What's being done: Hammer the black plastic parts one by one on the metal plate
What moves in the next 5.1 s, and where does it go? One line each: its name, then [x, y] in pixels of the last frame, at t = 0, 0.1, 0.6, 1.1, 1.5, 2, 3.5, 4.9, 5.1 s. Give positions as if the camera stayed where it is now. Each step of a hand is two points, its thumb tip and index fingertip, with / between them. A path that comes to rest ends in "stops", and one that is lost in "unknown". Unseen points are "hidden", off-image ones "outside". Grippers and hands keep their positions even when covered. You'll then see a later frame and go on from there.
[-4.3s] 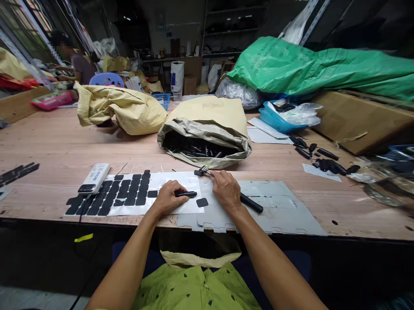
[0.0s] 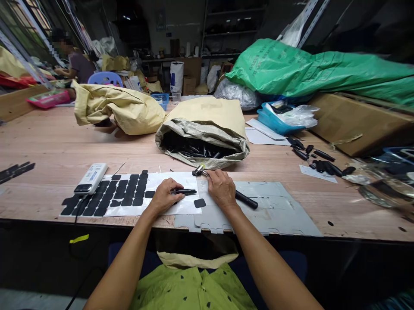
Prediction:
small hammer with black handle: [226, 189] [226, 188] [214, 202] [216, 203] [223, 200] [226, 191] [226, 191] [225, 194] [217, 203]
left hand: [183, 194]/[184, 189] [183, 194]/[184, 189] [183, 194]/[184, 191] [183, 194]/[183, 191] [184, 193]/[184, 192] [177, 179]/[178, 191] [182, 155]/[181, 152] [184, 195]/[183, 191] [184, 194]/[184, 191]
right hand: [210, 177]/[207, 172] [210, 177]/[207, 172] [199, 192]/[193, 185] [203, 192]/[197, 185] [207, 187]/[201, 180] [210, 179]/[206, 174] [210, 180]/[206, 175] [210, 181]/[204, 174] [202, 190]/[195, 183]

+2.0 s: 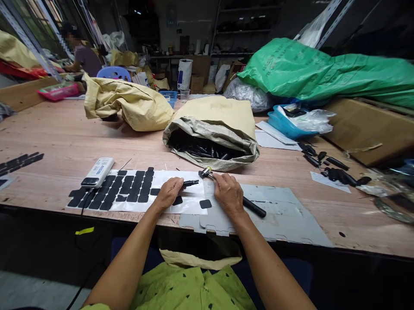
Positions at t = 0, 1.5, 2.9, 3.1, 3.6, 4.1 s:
small hammer with black handle: [233, 193] [233, 193] [233, 196] [225, 205] [226, 207] [232, 204]
left hand: [184, 178]/[184, 190] [189, 154]/[188, 151] [190, 195]/[189, 190] stops
right hand: [217, 180]/[213, 175] [217, 181]/[213, 175] [217, 182]/[212, 175] [209, 191]/[202, 183] [211, 194]/[204, 185] [217, 189]/[210, 181]

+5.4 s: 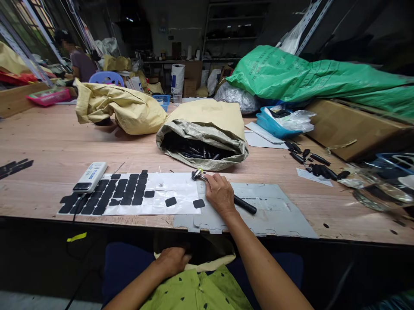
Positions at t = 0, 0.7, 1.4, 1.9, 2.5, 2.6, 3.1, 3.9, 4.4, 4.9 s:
small hammer with black handle: [224, 192] [225, 193] [225, 192] [225, 193] [219, 206] [216, 208] [219, 206] [226, 194] stops
black plastic part: hidden hidden [185, 179] [184, 196] [184, 196] [183, 195] [182, 195] [183, 193] [203, 261] hidden
right hand: [208, 182]/[205, 176] [208, 182]/[205, 177] [208, 182]/[205, 177] [208, 182]/[205, 177] [205, 194]/[199, 187] [201, 198]/[196, 191] [205, 198]/[199, 191] [209, 183]/[205, 179] stops

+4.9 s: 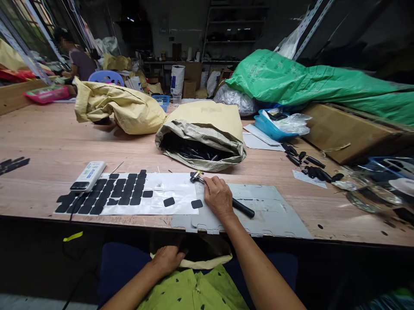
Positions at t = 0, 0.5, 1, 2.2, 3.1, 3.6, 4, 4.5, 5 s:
small hammer with black handle: [223, 195] [223, 195] [223, 195] [222, 198] [213, 216] [224, 197] stops
left hand: [186, 251]/[187, 240] [200, 171]/[203, 168] [197, 159]/[195, 157] [180, 198]/[181, 194] [178, 198]/[181, 195] [176, 188]/[176, 197] [175, 187]/[174, 199] [177, 193]/[177, 203] [183, 252]/[186, 245]
right hand: [208, 185]/[204, 179] [207, 185]/[204, 180] [207, 185]/[204, 180] [207, 185]/[202, 178] [198, 202]/[191, 196] [209, 184]/[205, 179] stops

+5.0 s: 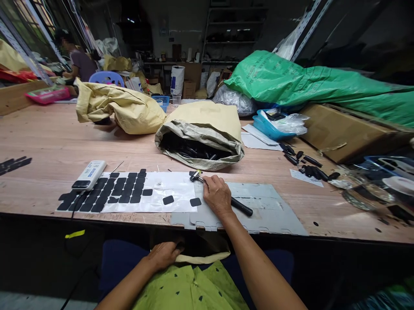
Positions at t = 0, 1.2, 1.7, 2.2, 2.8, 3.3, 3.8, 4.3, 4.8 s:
small hammer with black handle: [221, 194] [222, 194] [222, 194] [219, 200] [206, 209] [213, 207] [221, 190] stops
black plastic part: hidden hidden [180, 191] [180, 192] [173, 191] [179, 192] [180, 189] [181, 188] [180, 243]
left hand: [182, 249]/[185, 243] [197, 157]/[197, 155] [182, 196]/[182, 188] [178, 194]/[179, 190] [177, 194]/[178, 193] [176, 195]/[177, 193] [177, 189]/[177, 191] [176, 189]/[178, 195] [183, 251]/[184, 247]
right hand: [206, 184]/[203, 179] [206, 183]/[204, 180] [205, 184]/[203, 179] [204, 186]/[199, 179] [191, 196]/[185, 190] [197, 194]/[192, 187] [207, 178]/[204, 174] stops

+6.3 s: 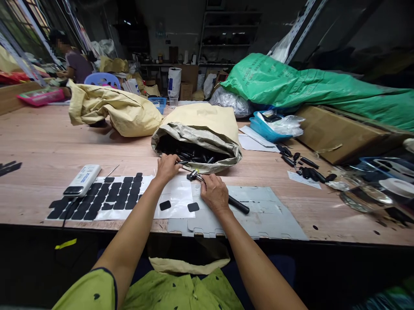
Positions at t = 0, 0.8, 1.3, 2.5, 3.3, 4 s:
small hammer with black handle: [219, 193] [218, 203] [203, 223] [217, 199] stops
black plastic part: [180, 162] [174, 200] [169, 200] [173, 196] hidden hidden
left hand: [181, 166]/[181, 164] [175, 203]/[175, 199] [175, 203]/[175, 200] [170, 192]/[170, 202] [189, 270]/[194, 271] [179, 151]/[176, 150]
right hand: [203, 182]/[202, 178] [203, 188]/[198, 180] [188, 207]/[181, 199] [202, 188]/[199, 183] stops

